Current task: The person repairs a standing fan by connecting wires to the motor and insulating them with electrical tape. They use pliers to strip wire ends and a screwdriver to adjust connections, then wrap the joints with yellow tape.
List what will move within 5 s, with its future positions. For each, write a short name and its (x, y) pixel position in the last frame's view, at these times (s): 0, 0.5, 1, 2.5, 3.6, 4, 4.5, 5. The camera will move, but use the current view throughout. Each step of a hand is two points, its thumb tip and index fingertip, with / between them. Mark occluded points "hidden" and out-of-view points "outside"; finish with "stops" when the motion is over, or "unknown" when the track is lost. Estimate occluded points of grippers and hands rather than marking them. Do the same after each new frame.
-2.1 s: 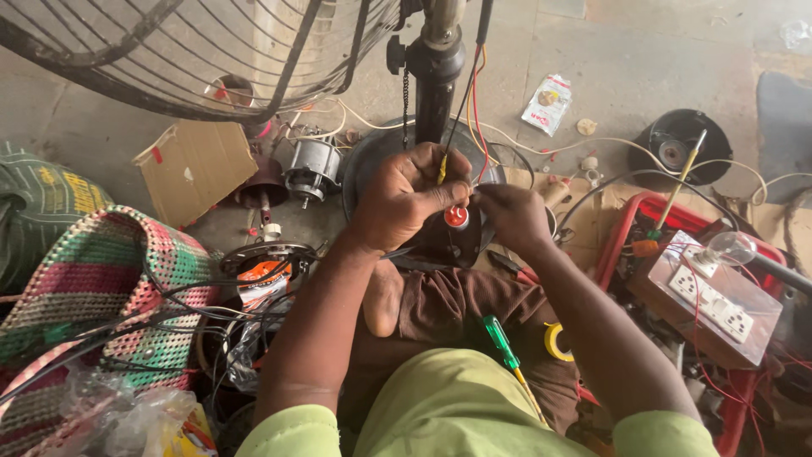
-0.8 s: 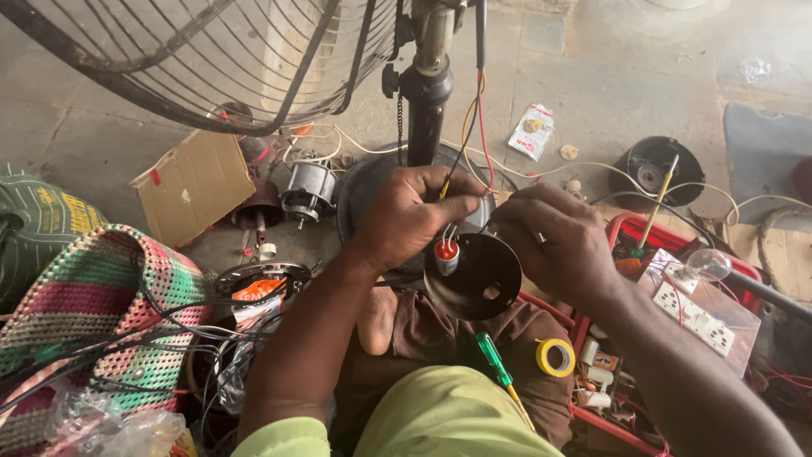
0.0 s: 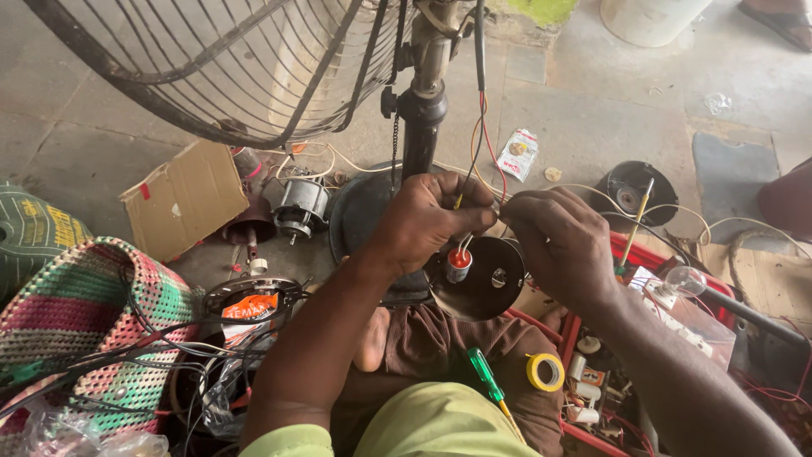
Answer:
black round motor cover: (478, 278) (445, 282) (444, 270) (454, 228) (448, 223) (443, 225) (468, 259) (469, 258)
small red-topped capacitor: (458, 264) (468, 249) (454, 252) hidden hidden hidden hidden hidden
red, yellow and black motor wires: (483, 159) (478, 162) (474, 171) (478, 110) (447, 116) (453, 114) (456, 120) (462, 124)
left hand: (488, 216)/(489, 203) (491, 217)/(492, 211) (476, 221)/(478, 211) (508, 153)/(525, 148) (466, 161)/(467, 157) (464, 157)/(462, 156) (472, 165)/(474, 159) (483, 177)/(487, 172)
right hand: (512, 217)/(510, 210) (509, 213)/(521, 207) (491, 264)/(492, 247) (554, 131)/(560, 141) (453, 211)/(466, 171) (460, 214)/(457, 206) (481, 224)/(479, 212) (507, 192)/(506, 182)

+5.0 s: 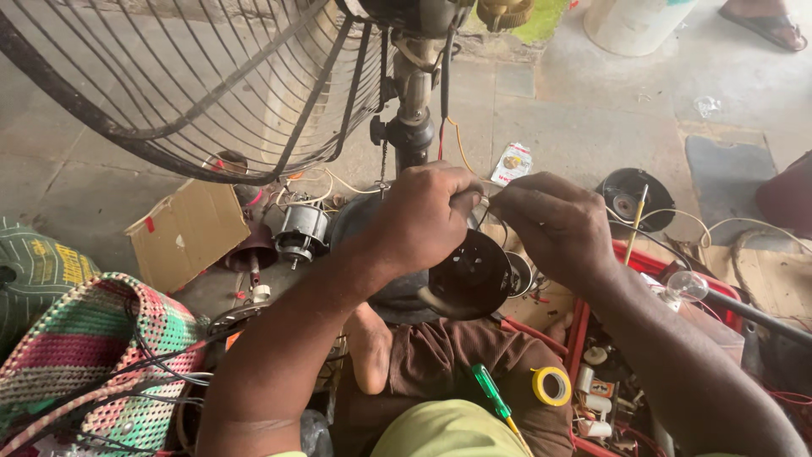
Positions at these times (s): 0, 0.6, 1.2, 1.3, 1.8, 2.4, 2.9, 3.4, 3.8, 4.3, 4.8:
black round motor cover: (467, 275) (448, 260) (433, 248) (434, 244) (460, 270) (496, 282) (502, 289) (500, 288) (482, 270) (464, 278) (444, 272)
small red-topped capacitor: hidden hidden hidden hidden hidden hidden hidden hidden hidden (433, 251) (435, 221)
red, yellow and black motor wires: (452, 143) (455, 146) (424, 144) (419, 142) (427, 141) (453, 145) (461, 147) (464, 145) (455, 139) (448, 140) (459, 149)
left hand: (475, 194)/(479, 189) (479, 197)/(481, 192) (431, 188)/(434, 185) (424, 186)/(427, 184) (443, 178)/(446, 173) (488, 185)/(494, 176) (497, 191)/(509, 187) (501, 189)/(504, 193) (467, 176)/(472, 183) (430, 158)/(439, 158) (449, 176)/(456, 182)
right hand: (501, 208)/(499, 198) (532, 213)/(527, 206) (421, 206)/(425, 191) (421, 201)/(421, 189) (458, 234)/(453, 226) (510, 209)/(534, 187) (515, 206)/(541, 182) (508, 206)/(537, 188) (506, 233)/(507, 215) (502, 256)/(497, 234) (513, 198)/(504, 186)

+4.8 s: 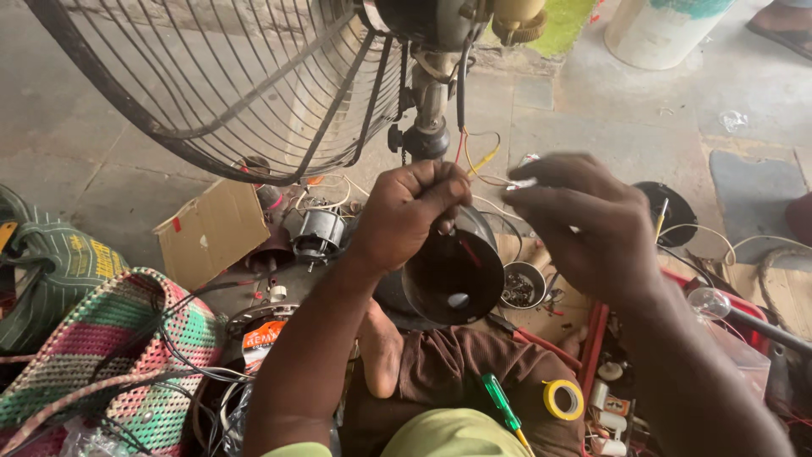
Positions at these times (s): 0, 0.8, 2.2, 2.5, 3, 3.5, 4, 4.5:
black round motor cover: (453, 278) (440, 300) (457, 285) (438, 286) (441, 296) (444, 300) (441, 298) (434, 305)
left hand: (460, 184)/(466, 190) (481, 197)/(489, 201) (485, 197)/(485, 198) (476, 192)/(474, 192) (470, 191)/(482, 180) (465, 195)/(471, 186) (462, 198)/(463, 191) (457, 203)/(459, 199)
right hand: (522, 205)/(512, 193) (496, 194)/(492, 185) (527, 205)/(532, 186) (483, 232)/(487, 200) (472, 223)/(463, 206) (484, 224)/(466, 213) (476, 216)/(464, 226) (478, 217)/(463, 232)

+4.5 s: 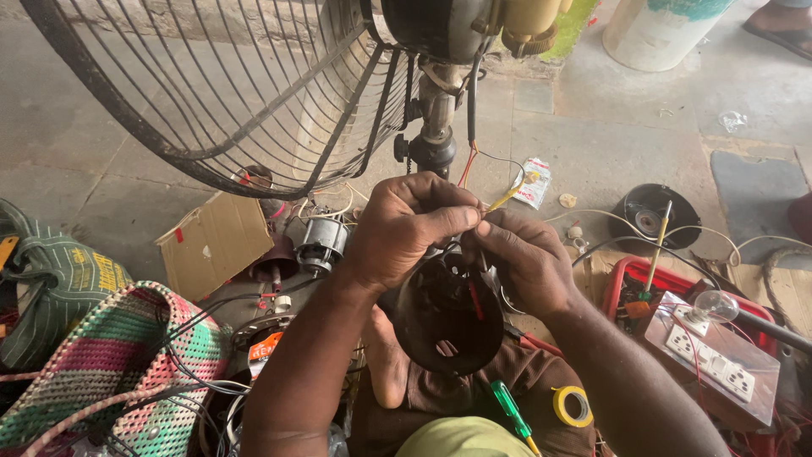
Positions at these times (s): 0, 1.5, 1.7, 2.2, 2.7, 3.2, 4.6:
black round motor cover: (448, 317) (447, 311) (456, 310) (470, 303) (462, 288) (448, 297) (457, 301)
red, yellow and black motor wires: (480, 175) (480, 176) (481, 174) (484, 167) (475, 172) (476, 173) (473, 192)
left hand: (469, 214)/(470, 209) (481, 217)/(479, 213) (486, 222)/(484, 215) (497, 215)/(502, 207) (486, 213)/(492, 207) (485, 213)/(488, 210) (484, 229)/(488, 221)
right hand: (487, 226)/(473, 242) (503, 229)/(499, 212) (504, 229)/(503, 214) (513, 211)/(514, 198) (520, 205)/(513, 222) (516, 216)/(505, 207) (496, 244)/(494, 230)

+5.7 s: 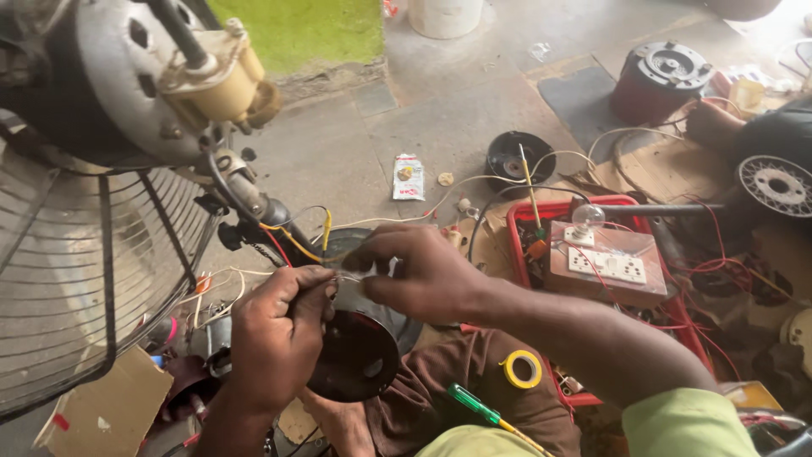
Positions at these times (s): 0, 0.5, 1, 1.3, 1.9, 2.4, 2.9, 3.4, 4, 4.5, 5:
black round motor cover: (351, 357) (361, 355) (351, 364) (363, 356) (354, 367) (351, 381) (350, 355) (346, 363) (349, 351) (329, 349) (357, 322)
red, yellow and black motor wires: (294, 248) (299, 246) (298, 248) (300, 247) (298, 247) (295, 243) (299, 226) (290, 226) (295, 219) (298, 224) (307, 211)
left hand: (328, 280)/(330, 275) (341, 280)/(343, 274) (334, 282)/(339, 276) (339, 281)/(343, 275) (333, 285)/(337, 279) (340, 295)/(332, 274) (320, 280)/(312, 257) (302, 286)/(307, 258) (306, 266)/(306, 248) (310, 255)/(309, 242) (327, 244)/(326, 232)
right hand: (365, 280)/(348, 268) (359, 269)/(359, 273) (360, 286)/(355, 270) (355, 272)/(355, 282) (356, 276)/(355, 271) (335, 283)/(340, 269) (316, 279)/(330, 256) (303, 274)/(323, 252) (309, 251)/(327, 238) (325, 217)/(335, 244) (347, 189)/(361, 220)

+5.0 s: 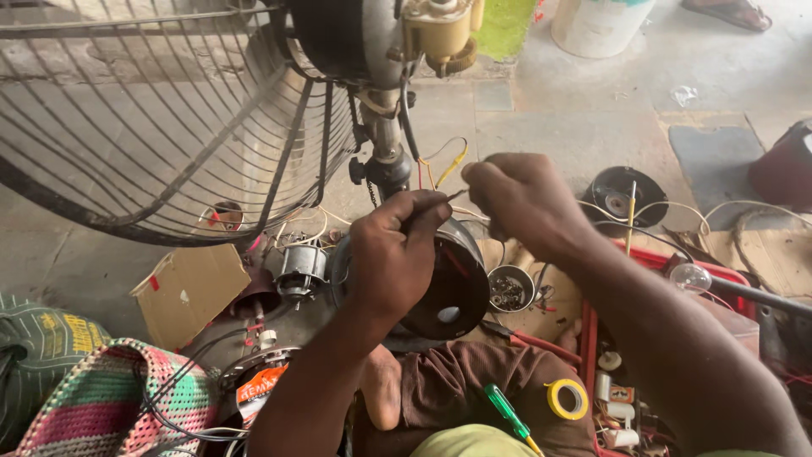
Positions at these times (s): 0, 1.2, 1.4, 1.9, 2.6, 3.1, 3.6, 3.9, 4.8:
black round motor cover: (444, 287) (408, 304) (408, 297) (396, 298) (399, 301) (400, 301) (409, 298) (398, 306) (394, 296)
red, yellow and black motor wires: (434, 173) (428, 175) (427, 174) (423, 177) (420, 177) (421, 175) (421, 181) (420, 181) (411, 181)
left hand: (443, 208)/(444, 197) (434, 214)/(433, 196) (428, 206)/(426, 189) (419, 205)/(419, 193) (422, 209)/(420, 195) (415, 211)/(418, 197) (421, 216)/(427, 205) (422, 222)/(422, 208) (401, 213)/(403, 200)
right hand: (476, 164)/(475, 198) (443, 181)/(455, 178) (446, 167)/(458, 166) (450, 200)/(439, 198) (439, 199)/(431, 186) (441, 195)/(431, 189) (440, 216)/(437, 200) (440, 210)/(434, 201) (428, 196)/(418, 193)

